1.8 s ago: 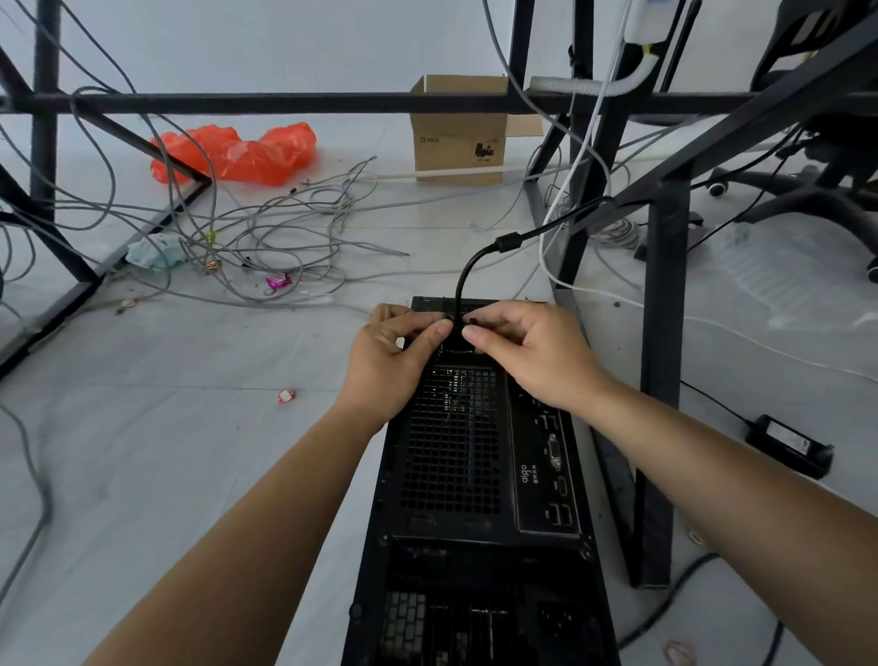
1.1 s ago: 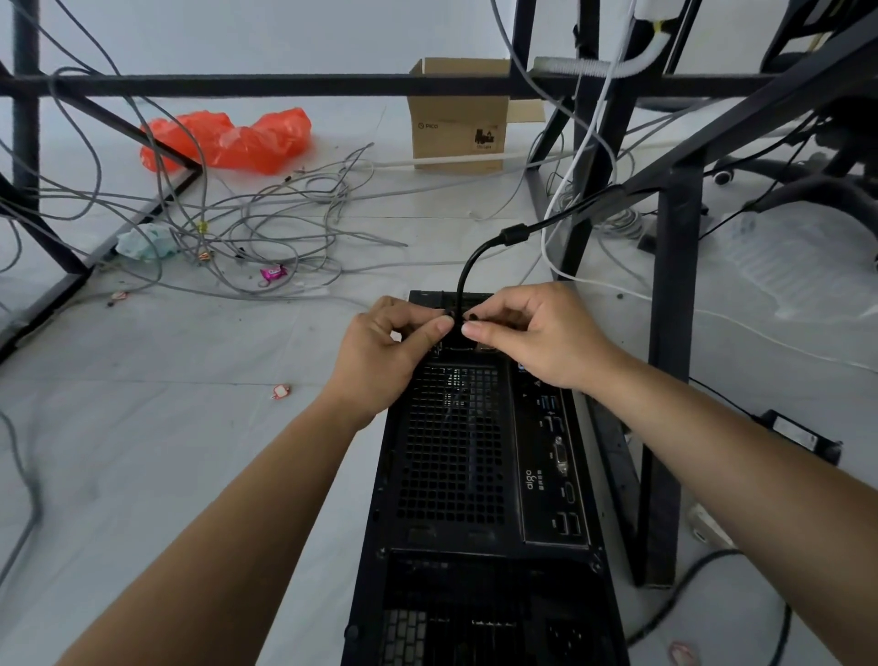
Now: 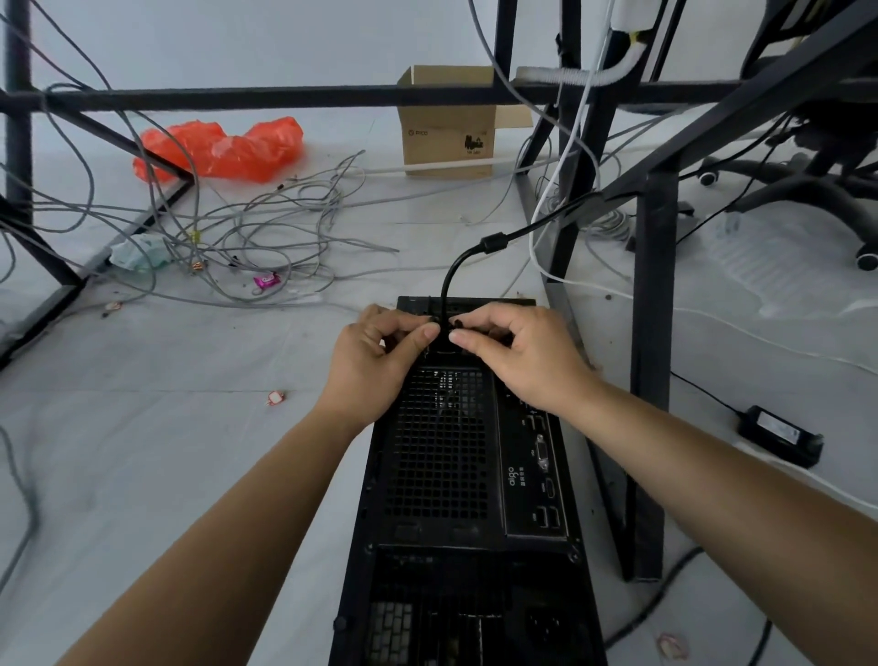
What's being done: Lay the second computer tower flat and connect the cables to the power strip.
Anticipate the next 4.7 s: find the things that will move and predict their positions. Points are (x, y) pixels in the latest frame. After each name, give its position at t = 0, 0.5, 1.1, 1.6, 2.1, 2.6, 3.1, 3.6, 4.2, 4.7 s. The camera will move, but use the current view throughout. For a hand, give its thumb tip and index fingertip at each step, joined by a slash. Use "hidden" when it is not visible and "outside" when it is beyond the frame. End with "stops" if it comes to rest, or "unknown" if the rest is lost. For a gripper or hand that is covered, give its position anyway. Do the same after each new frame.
left hand: (433, 329)/(435, 325) (434, 326)/(436, 322) (434, 327)/(436, 324) (380, 296)/(429, 322) (380, 297)/(428, 323) (380, 295)/(427, 322) (381, 295)/(428, 323) stops

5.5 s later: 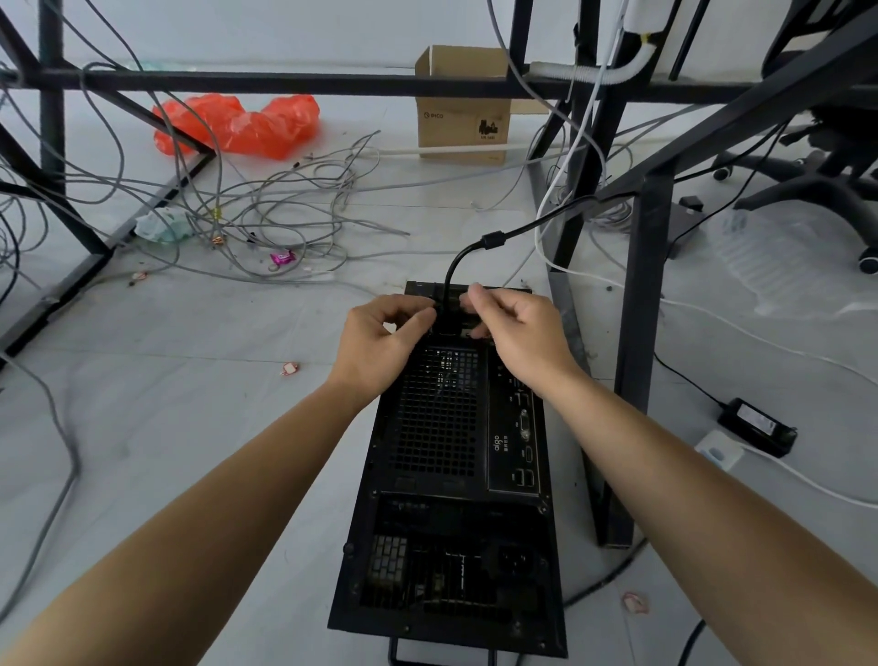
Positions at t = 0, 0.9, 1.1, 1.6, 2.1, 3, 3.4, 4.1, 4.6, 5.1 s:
left hand: (428, 311)/(436, 309) (433, 304)/(443, 302) (445, 316)/(443, 293) (443, 309)/(449, 275) (432, 313)/(446, 280) (437, 310)/(445, 277) (432, 311)/(439, 276) (393, 281)/(408, 272) (377, 305)/(389, 296) (379, 307)/(390, 296)
right hand: (470, 290)/(459, 299) (486, 281)/(467, 298) (485, 282)/(467, 299) (487, 282)/(467, 299) (486, 283)/(467, 300) (487, 283)/(468, 299) (486, 283)/(469, 299) (455, 312)/(447, 302) (436, 312)/(432, 300) (426, 310)/(425, 283)

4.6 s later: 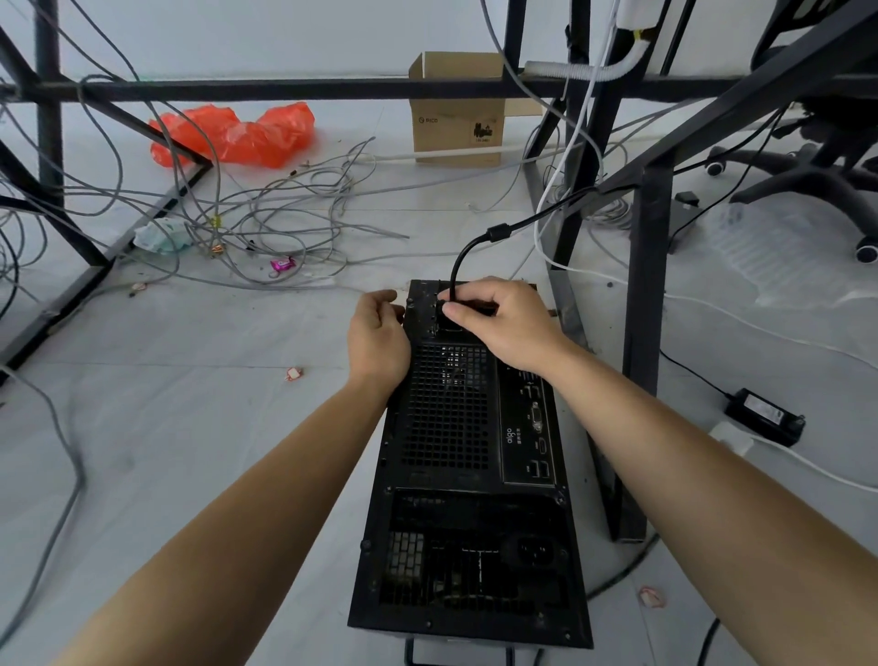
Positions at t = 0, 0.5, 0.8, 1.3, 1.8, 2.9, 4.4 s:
right hand: (443, 307)/(437, 296) (433, 306)/(430, 279) (437, 304)/(432, 269) (429, 305)/(430, 268) (424, 302)/(431, 275) (440, 310)/(433, 266) (437, 307)/(433, 275)

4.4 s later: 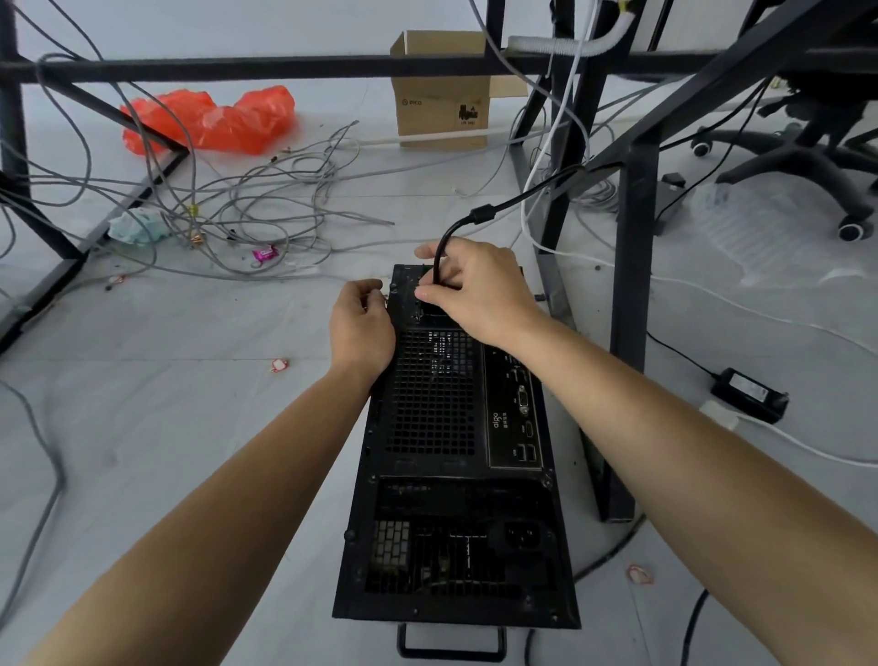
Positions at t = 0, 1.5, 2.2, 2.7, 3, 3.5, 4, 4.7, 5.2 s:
left hand: (372, 291)/(379, 282) (375, 287)/(380, 279) (373, 292)/(381, 282) (382, 251)/(394, 247) (615, 203)/(619, 206) (587, 407)/(588, 353) (576, 392)/(565, 351) (711, 461)/(674, 434) (687, 453)/(651, 443)
right hand: (420, 291)/(415, 258) (418, 288)/(414, 260) (423, 289)/(422, 271) (499, 266)/(500, 263) (690, 308)/(665, 330) (646, 400)/(657, 419) (662, 439)/(687, 466) (795, 423)/(807, 409) (767, 421)/(776, 393)

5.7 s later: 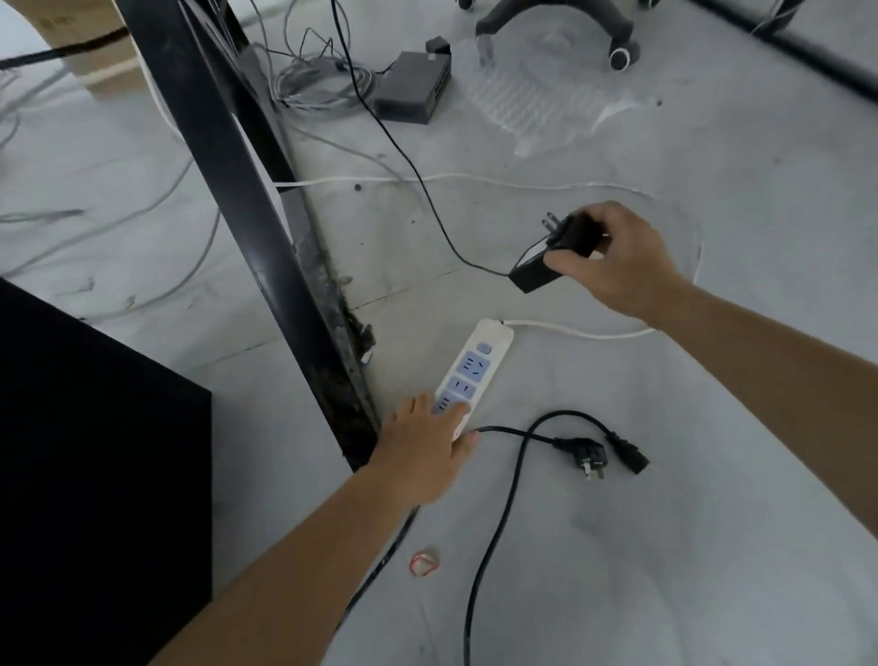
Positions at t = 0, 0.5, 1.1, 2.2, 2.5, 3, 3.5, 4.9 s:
black power adapter: (556, 253) (550, 286) (502, 345) (494, 360) (480, 358) (471, 360) (471, 359) (482, 362)
black power cord: (501, 522) (501, 522) (501, 522) (501, 522) (501, 522) (501, 522) (501, 522) (481, 555)
left hand: (473, 430)/(462, 405) (482, 441)/(468, 402) (473, 460)/(452, 421) (474, 461)/(455, 420) (472, 462)/(455, 422) (469, 461)/(452, 430) (467, 471)/(449, 427) (396, 532)/(384, 537)
right hand: (545, 256)/(563, 228) (512, 276)/(520, 235) (482, 365)/(483, 309) (476, 380)/(481, 333) (458, 375)/(455, 328) (452, 365)/(442, 327) (457, 371)/(442, 338) (585, 442)/(599, 438)

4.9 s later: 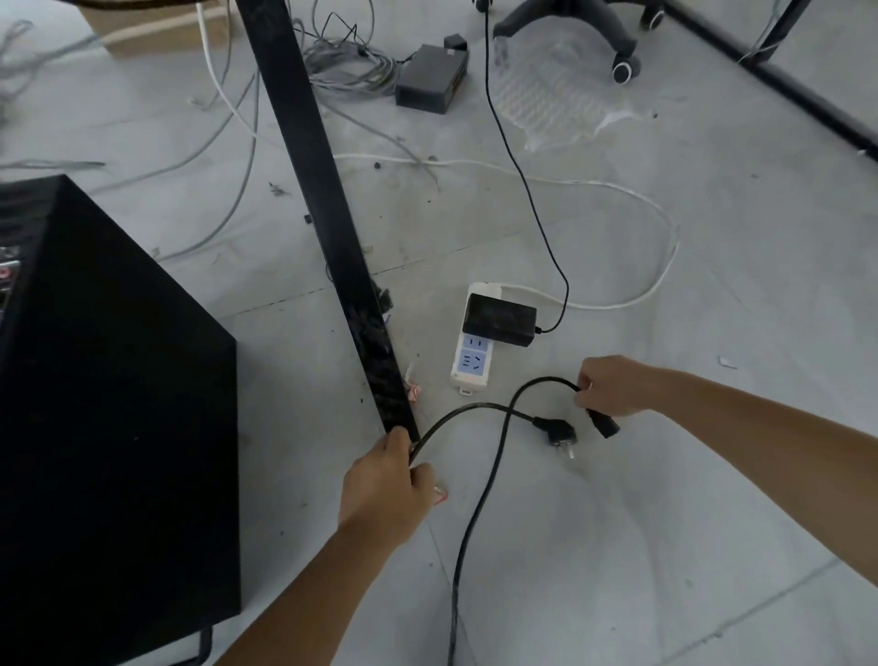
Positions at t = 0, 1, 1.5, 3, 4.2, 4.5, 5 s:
black power cord: (487, 488) (263, 553) (179, 577) outside outside outside outside
left hand: (417, 459)/(407, 462) (290, 440)/(304, 424) (217, 331)/(201, 295) outside outside outside outside
right hand: (580, 397)/(592, 396) (357, 366)/(336, 365) (232, 304)/(261, 338) outside outside outside outside

